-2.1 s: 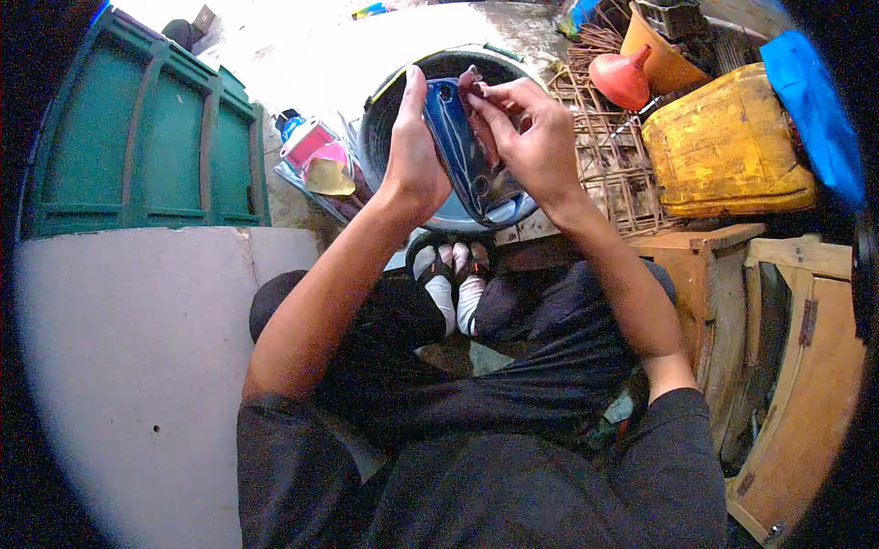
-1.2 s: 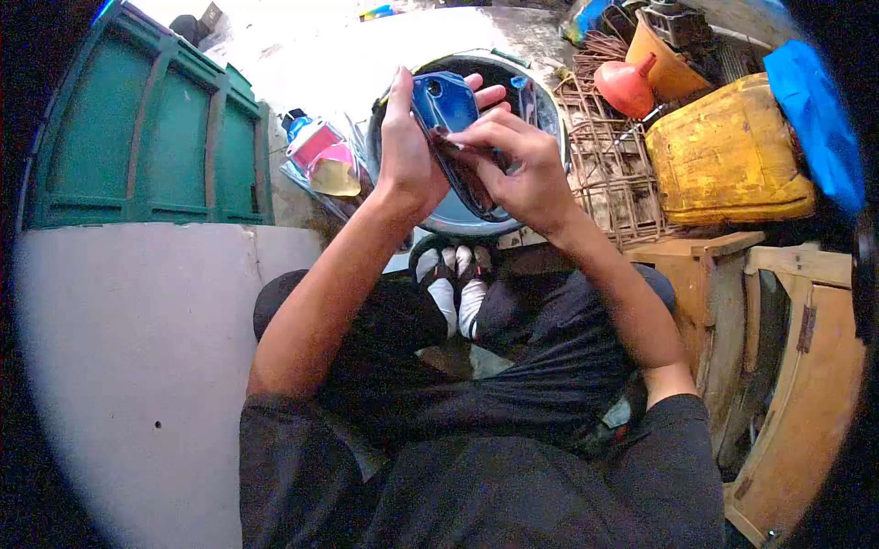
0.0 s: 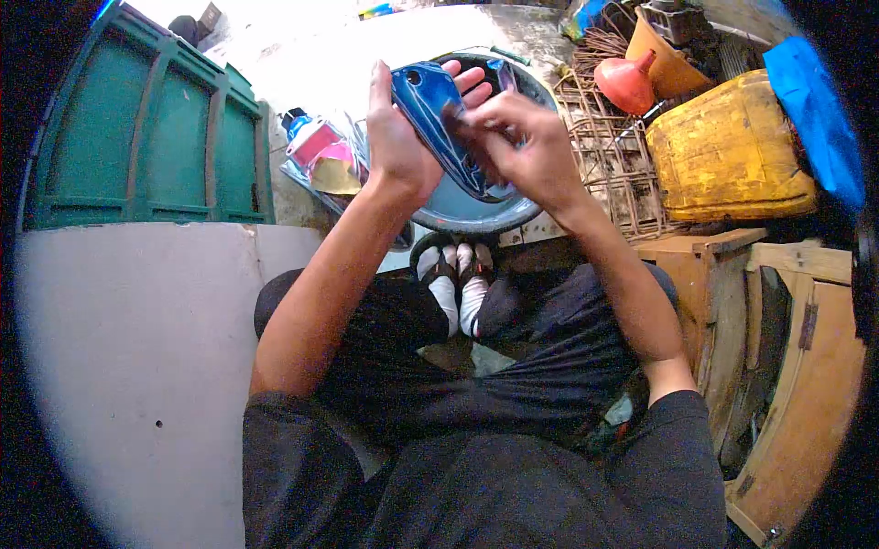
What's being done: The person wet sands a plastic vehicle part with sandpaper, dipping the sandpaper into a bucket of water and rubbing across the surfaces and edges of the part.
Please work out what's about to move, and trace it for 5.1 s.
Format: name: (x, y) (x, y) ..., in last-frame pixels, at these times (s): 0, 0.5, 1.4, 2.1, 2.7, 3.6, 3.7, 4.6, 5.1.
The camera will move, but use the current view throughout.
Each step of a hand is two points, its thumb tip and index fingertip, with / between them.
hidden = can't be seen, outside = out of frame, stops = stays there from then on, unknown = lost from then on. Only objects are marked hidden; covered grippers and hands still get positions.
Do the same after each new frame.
blue plastic vehicle panel: (444, 130) (444, 128) (436, 124) (428, 117) (433, 116) (425, 122) (428, 119) (427, 119) (418, 119)
reddish-brown folded sandpaper: (471, 140) (485, 135) (470, 145) (447, 158) (488, 122) (463, 144) (481, 123) (488, 124) (453, 167)
left hand: (369, 64)/(459, 63) (354, 67)/(442, 59) (339, 75)/(425, 59) (334, 76)/(421, 54) (316, 87)/(404, 53) (314, 95)/(398, 62) stops
right hand: (486, 125)/(474, 109) (481, 119)/(479, 107) (465, 132)/(466, 122) (459, 147)/(452, 135) (483, 104)/(489, 111) (454, 125)/(461, 129) (476, 106)/(481, 115) (482, 107)/(490, 114) (452, 144)/(458, 142)

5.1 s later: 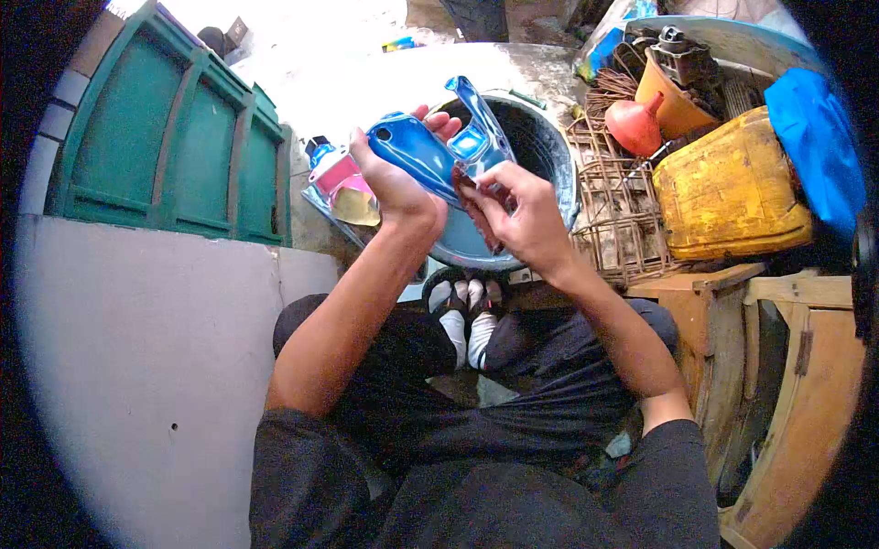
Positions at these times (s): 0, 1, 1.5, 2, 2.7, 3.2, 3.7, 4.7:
reddish-brown folded sandpaper: (474, 210) (485, 198) (492, 180) (509, 168) (508, 172) (476, 207) (493, 185) (483, 196)
right hand: (473, 188)/(479, 186) (480, 183)/(487, 180) (490, 168)/(497, 167) (505, 153)/(515, 154) (505, 159)/(512, 158) (488, 192)/(484, 181) (501, 176)/(496, 166) (494, 183)/(480, 169)

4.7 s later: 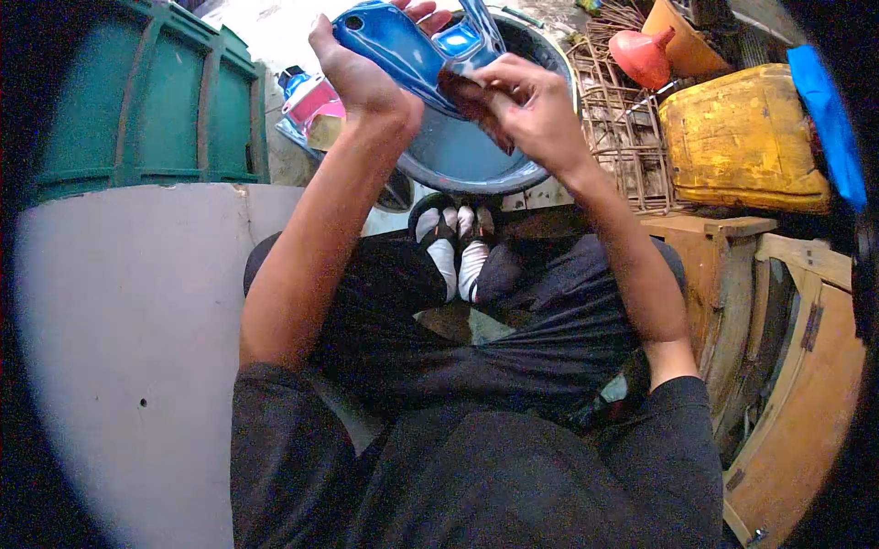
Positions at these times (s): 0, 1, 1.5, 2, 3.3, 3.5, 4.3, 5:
blue plastic vehicle panel: (429, 62) (424, 58) (422, 56) hidden (426, 60) (424, 57) (422, 57) (414, 45)
reddish-brown folded sandpaper: (472, 107) (476, 99) (477, 99) (484, 96) (479, 108) (497, 85) stops
right hand: (485, 93)/(468, 77) (485, 92)/(472, 80) (482, 88)/(473, 78) (493, 84)/(477, 73) (492, 100)/(473, 88) (507, 80)/(490, 65) (500, 83)/(489, 71) (493, 65)/(482, 71)

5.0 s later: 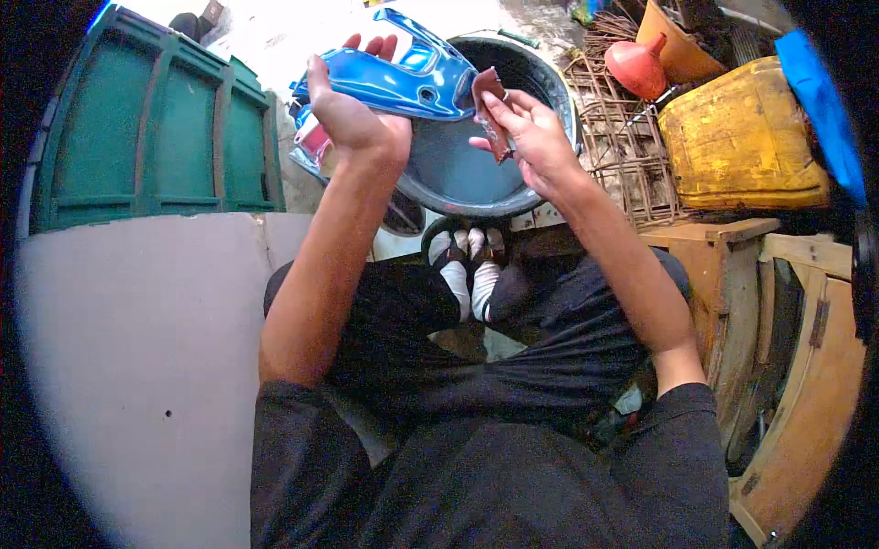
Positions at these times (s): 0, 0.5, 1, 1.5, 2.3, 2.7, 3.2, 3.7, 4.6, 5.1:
blue plastic vehicle panel: (412, 80) (526, 41) (491, 55) (485, 90) (484, 100) (480, 87) stops
reddish-brown folded sandpaper: (490, 114) (572, 59) (538, 67) (506, 79) (506, 97) (510, 90) (507, 101) (532, 74) (530, 79) (510, 117)
left hand: (306, 65)/(358, 36) (359, 19)/(367, 25) (484, 78)/(454, 94) (471, 81)/(444, 102) (469, 78)/(445, 104) (464, 74)/(444, 100) stops
right hand: (488, 93)/(479, 100) (570, 42)/(563, 37) (540, 51)/(540, 40) (519, 82)/(509, 70) (525, 94)/(507, 84) (525, 85)/(510, 74) (517, 97)/(504, 89) (551, 78)/(531, 64) (552, 80)/(528, 66) (530, 116)/(501, 107)

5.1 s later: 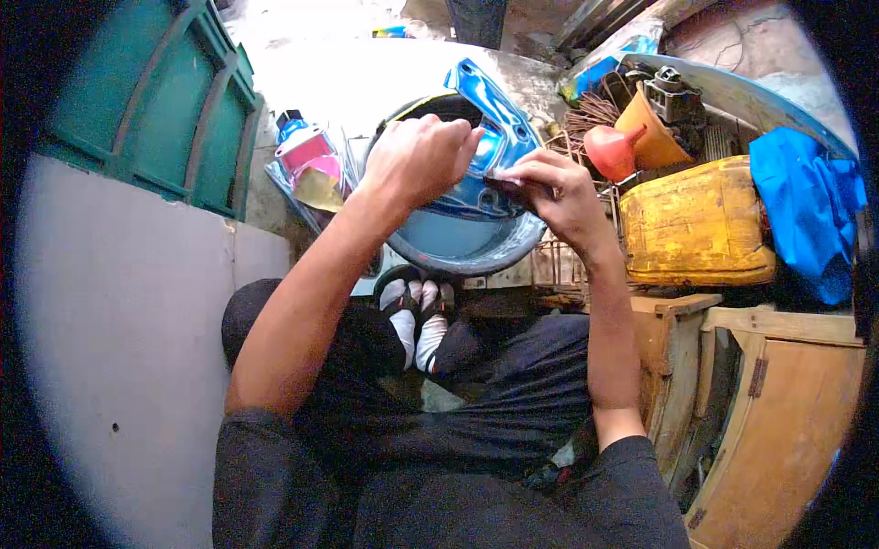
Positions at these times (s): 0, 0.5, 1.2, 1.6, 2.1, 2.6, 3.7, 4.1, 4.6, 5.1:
reddish-brown folded sandpaper: (510, 185) (541, 152) (546, 150) (514, 179) (527, 148) (514, 169) (531, 144) (547, 141) (499, 182) (546, 140)
right hand: (527, 189)/(505, 175) (562, 157)/(546, 138) (561, 148)/(552, 134) (533, 166)/(518, 156) (541, 152)/(531, 137) (531, 170)/(514, 158) (545, 144)/(539, 134) (566, 151)/(555, 130) (526, 179)/(505, 166) (558, 142)/(552, 132)

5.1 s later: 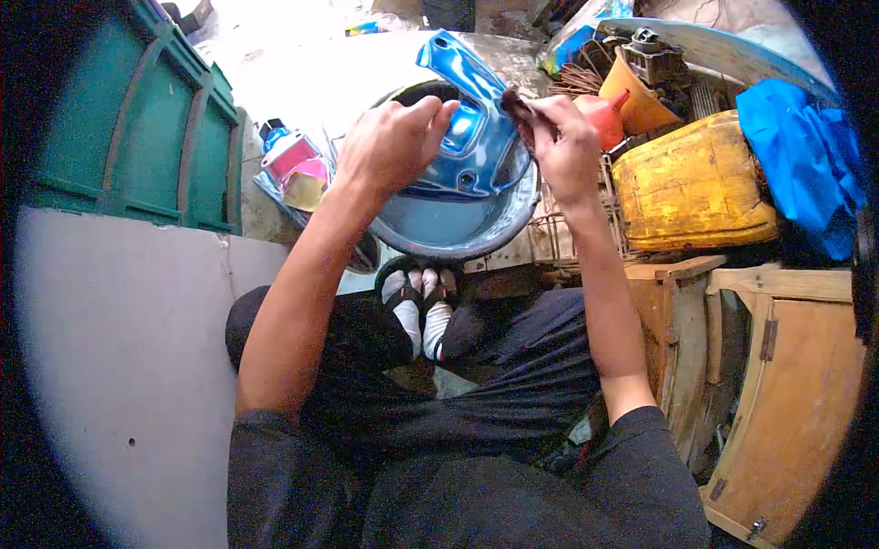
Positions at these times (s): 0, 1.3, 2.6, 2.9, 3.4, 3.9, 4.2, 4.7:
blue plastic vehicle panel: (478, 133) (439, 106) (427, 111) (430, 113) (430, 114) (435, 119) (435, 120) (430, 114)
reddish-brown folded sandpaper: (519, 115) (520, 129) (505, 137) (520, 121) (524, 132) (503, 147) (504, 138) (490, 156)
left hand: (455, 111)/(425, 126) (363, 51)/(399, 54) (352, 47)/(387, 56) (358, 47)/(392, 57) stops
right hand: (532, 116)/(524, 106) (521, 110)/(526, 104) (523, 143)/(500, 129) (534, 132)/(516, 117) (542, 132)/(520, 114) (526, 141)/(507, 128) (529, 140)/(509, 124) (511, 154)/(489, 141)

